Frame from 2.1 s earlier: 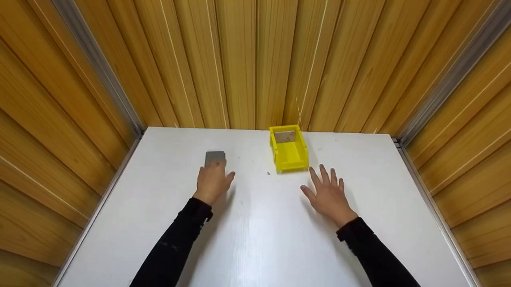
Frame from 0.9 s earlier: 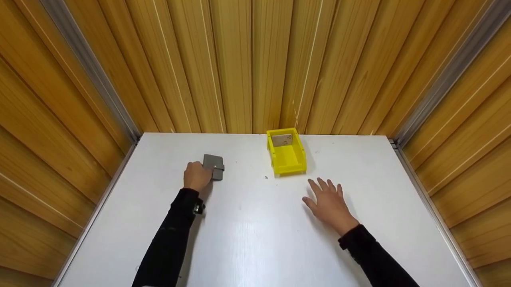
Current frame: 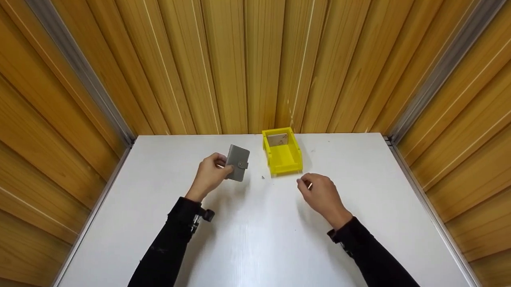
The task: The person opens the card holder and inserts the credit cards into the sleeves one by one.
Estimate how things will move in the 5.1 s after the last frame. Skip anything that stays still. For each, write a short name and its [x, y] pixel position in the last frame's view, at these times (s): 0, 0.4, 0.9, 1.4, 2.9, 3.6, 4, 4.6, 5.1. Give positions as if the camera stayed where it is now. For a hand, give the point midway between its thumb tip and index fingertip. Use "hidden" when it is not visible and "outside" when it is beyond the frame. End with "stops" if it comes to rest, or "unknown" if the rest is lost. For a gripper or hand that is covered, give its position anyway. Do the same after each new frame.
gray card holder with clear sleeves: [236, 163] [254, 173] [265, 188] [269, 194] [264, 196] [270, 198] [271, 199] [272, 202] [277, 201]
left hand: [235, 168] [250, 178] [262, 194] [269, 201] [261, 199] stops
right hand: [303, 186] [288, 187] [274, 199] [278, 203] [292, 203] [287, 195] [287, 200] [288, 203] [291, 202]

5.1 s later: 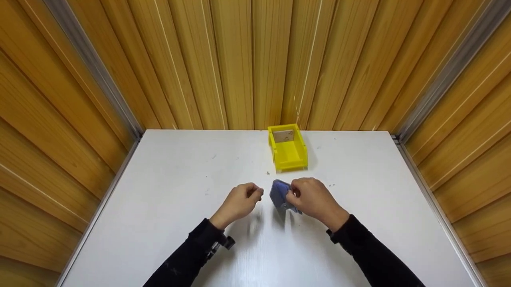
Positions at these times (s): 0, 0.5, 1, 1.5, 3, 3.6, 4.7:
gray card holder with clear sleeves: [281, 196] [280, 203] [274, 204] [272, 214] stops
left hand: [267, 197] [267, 201] [262, 199] [259, 206] [256, 206] stops
right hand: [295, 198] [297, 197] [299, 198] [298, 208] [294, 209] [295, 209] [286, 200]

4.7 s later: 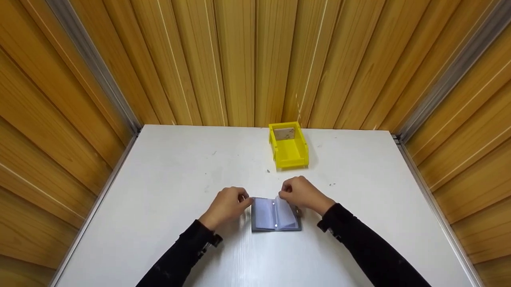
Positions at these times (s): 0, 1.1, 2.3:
left hand: [255, 205] [255, 217] [256, 222]
right hand: [287, 199] [279, 198] [301, 165]

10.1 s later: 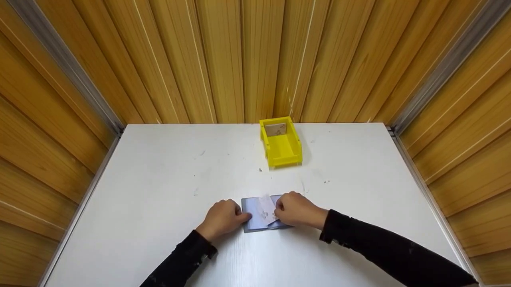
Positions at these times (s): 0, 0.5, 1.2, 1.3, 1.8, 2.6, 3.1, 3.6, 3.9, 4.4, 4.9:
pale patterned credit card: [266, 210] [261, 211] [258, 212] stops
right hand: [283, 218] [279, 221] [275, 222] [275, 222] [273, 221] [284, 201] stops

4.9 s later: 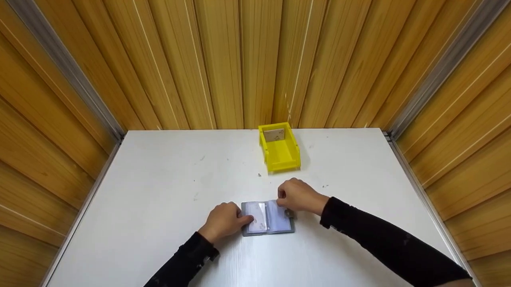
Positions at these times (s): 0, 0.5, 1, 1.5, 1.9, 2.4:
right hand: [285, 206] [271, 203] [261, 205] [258, 207] [256, 208] [267, 174]

